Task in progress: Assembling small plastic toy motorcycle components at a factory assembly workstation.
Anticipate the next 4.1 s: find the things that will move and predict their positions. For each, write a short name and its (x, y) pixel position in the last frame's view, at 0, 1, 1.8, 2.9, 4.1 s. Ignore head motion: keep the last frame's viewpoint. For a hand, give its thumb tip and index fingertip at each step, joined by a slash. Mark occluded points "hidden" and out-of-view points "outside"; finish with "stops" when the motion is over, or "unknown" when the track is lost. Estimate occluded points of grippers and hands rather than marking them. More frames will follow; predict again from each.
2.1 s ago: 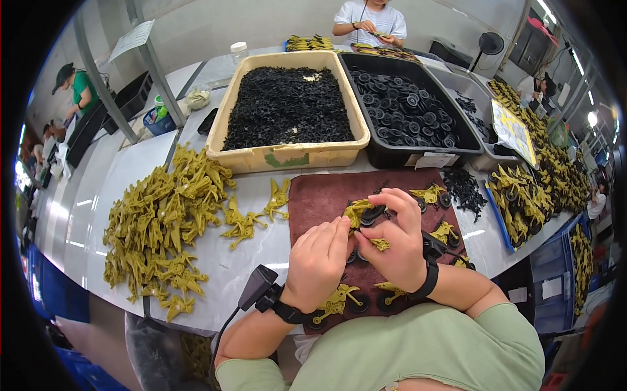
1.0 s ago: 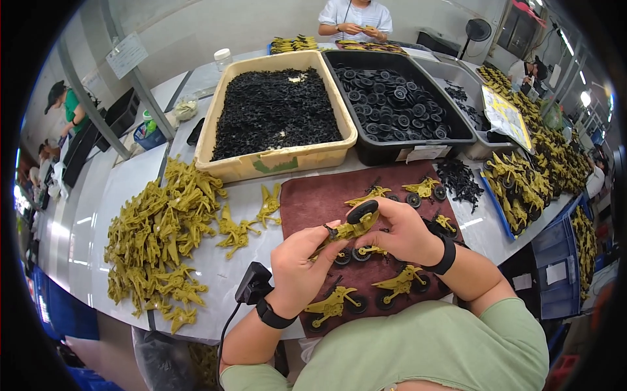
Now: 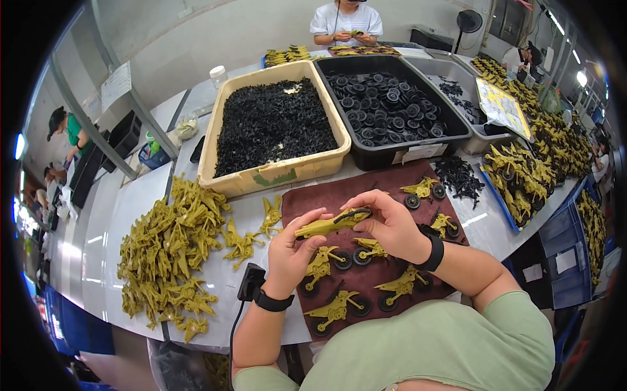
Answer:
yellow toy motorcycle: (331, 224) (299, 228) (317, 223) stops
yellow motorcycle body shell: hidden hidden hidden (340, 190) (360, 205)
left hand: (324, 237)/(317, 206) (278, 218)/(264, 206) (236, 257)/(230, 244) (331, 212)/(330, 181) (353, 223)/(354, 204)
right hand: (355, 225)/(349, 206) (307, 216)/(315, 206) (369, 225)/(363, 216) (398, 189)/(390, 184) (445, 190)/(442, 186)

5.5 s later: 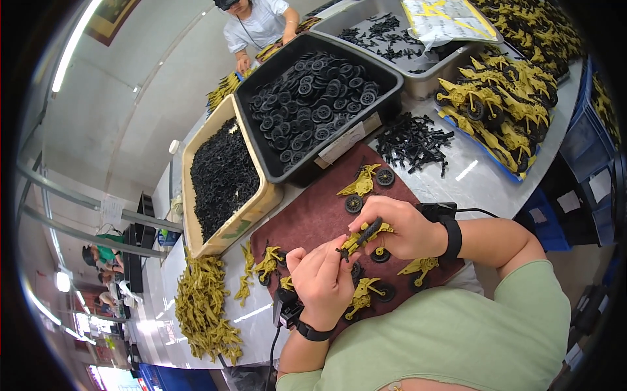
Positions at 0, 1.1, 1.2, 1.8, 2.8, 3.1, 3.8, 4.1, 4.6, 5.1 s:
yellow toy motorcycle: (363, 238) (375, 229) (373, 230) (357, 241) (307, 224) stops
yellow motorcycle body shell: (360, 241) (373, 234) (371, 235) (353, 242) (305, 226) (305, 226) hidden hidden hidden hidden
yellow motorcycle body shell: hidden hidden hidden hidden hidden hidden (318, 191) (366, 176) stops
left hand: (350, 253)/(343, 239) (366, 249)/(355, 235) (365, 250)/(354, 238) (321, 250)/(313, 207) (283, 232)/(279, 227) (249, 298)/(243, 290) (315, 212)/(307, 191) (360, 194)/(356, 178) stops
right hand: (365, 251)/(355, 230) (376, 248)/(375, 207) (376, 247)/(374, 192) (376, 244)/(365, 249) (386, 189)/(373, 184) (385, 195)/(374, 198) (386, 159)/(377, 157) (385, 157)/(378, 154) unknown

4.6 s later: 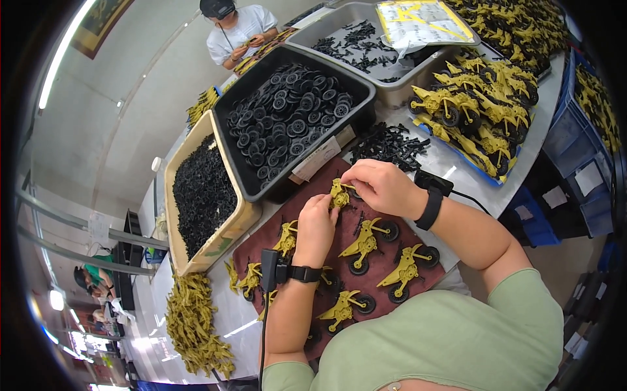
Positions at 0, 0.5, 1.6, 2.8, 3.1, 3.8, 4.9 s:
yellow toy motorcycle: (343, 193) (342, 193) (334, 193) (322, 223) (339, 219) (345, 240) (324, 234)
yellow motorcycle body shell: (339, 194) (338, 194) (333, 196) (321, 226) (336, 220) (345, 243) (324, 234)
left hand: (336, 209)/(330, 196) (336, 210)/(331, 196) (325, 216)/(319, 204) (326, 250)/(309, 238) (338, 248)/(326, 233) (340, 259)/(324, 248) (328, 256)/(313, 238)

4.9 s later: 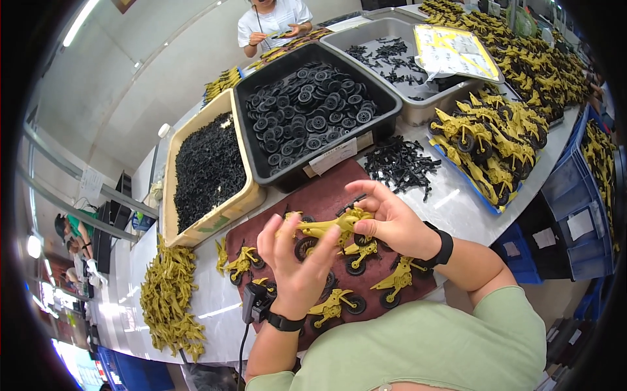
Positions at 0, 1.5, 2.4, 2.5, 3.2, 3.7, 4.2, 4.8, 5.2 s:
yellow toy motorcycle: (335, 226) (370, 239) (520, 167) (519, 166) (517, 165) (509, 156) stops
yellow toy motorcycle: (399, 277) (399, 277) (399, 277) (399, 277) (399, 277) (399, 277) (399, 277) (428, 230) (492, 167)
left hand: (333, 249)/(326, 227) (317, 293)/(320, 286) (325, 292)/(329, 285) stops
right hand: (356, 226)/(345, 193) (365, 257)/(358, 222) (508, 162)/(518, 155) (507, 163)/(516, 156) (507, 165)/(514, 159) (499, 156)/(510, 136) (470, 185)/(475, 169) (436, 241)/(436, 217) (496, 182)/(502, 166)

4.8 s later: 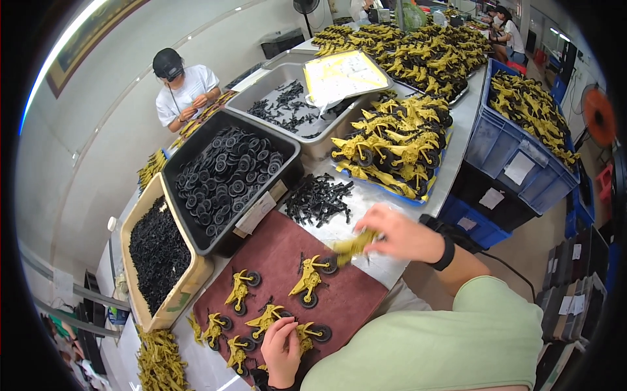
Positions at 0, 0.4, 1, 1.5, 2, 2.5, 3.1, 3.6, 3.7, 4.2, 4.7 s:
yellow toy motorcycle: (240, 288) (240, 288) (240, 288) (240, 288) (241, 282) (237, 283) (214, 311) (236, 319) (237, 320) (245, 320) (246, 322)
yellow toy motorcycle: (355, 245) (398, 166) (402, 168) stops
yellow toy motorcycle: (310, 277) (310, 277) (310, 277) (305, 279) (272, 285) (264, 322) (280, 221) (412, 69) (415, 73) (409, 84) (409, 87)
yellow toy motorcycle: (265, 319) (265, 319) (265, 319) (265, 319) (265, 319) (263, 335) (276, 232) (403, 75) (408, 78) (404, 89) (403, 93)
left hand: (294, 332)/(294, 325) (294, 330)/(294, 324) (294, 334)/(293, 324) (260, 342)/(252, 329) (245, 297)/(227, 274) (241, 295)/(219, 269) (221, 316)/(189, 299) (251, 328)/(207, 309) (252, 329)/(208, 310) (258, 330)/(217, 309) (260, 331)/(219, 309)
right hand: (368, 252)/(359, 232) (409, 177)/(407, 161) (408, 175)/(412, 156) (316, 273)/(306, 244) (283, 281)/(278, 254) (273, 330)/(260, 303) (288, 228)/(288, 207) (405, 72)/(416, 61) (408, 74)/(418, 66) (405, 86)/(412, 80) (404, 87)/(414, 84)

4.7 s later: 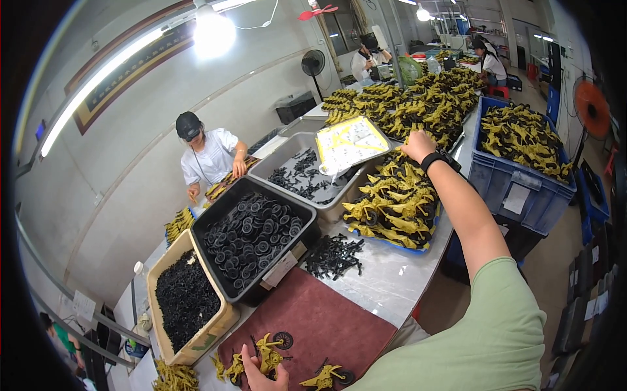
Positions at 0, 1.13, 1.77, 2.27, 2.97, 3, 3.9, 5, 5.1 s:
yellow toy motorcycle: (269, 356) (273, 357) (275, 354) (277, 353) (323, 327) (330, 325) (398, 162) hidden hidden
right hand: (402, 148)/(410, 144) (404, 154)/(412, 146) (405, 151)/(416, 149) (400, 159)/(411, 154) (354, 266)/(342, 247) (348, 306)/(329, 284) (401, 166)/(405, 159) (339, 383)/(318, 365) (341, 386)/(323, 373)

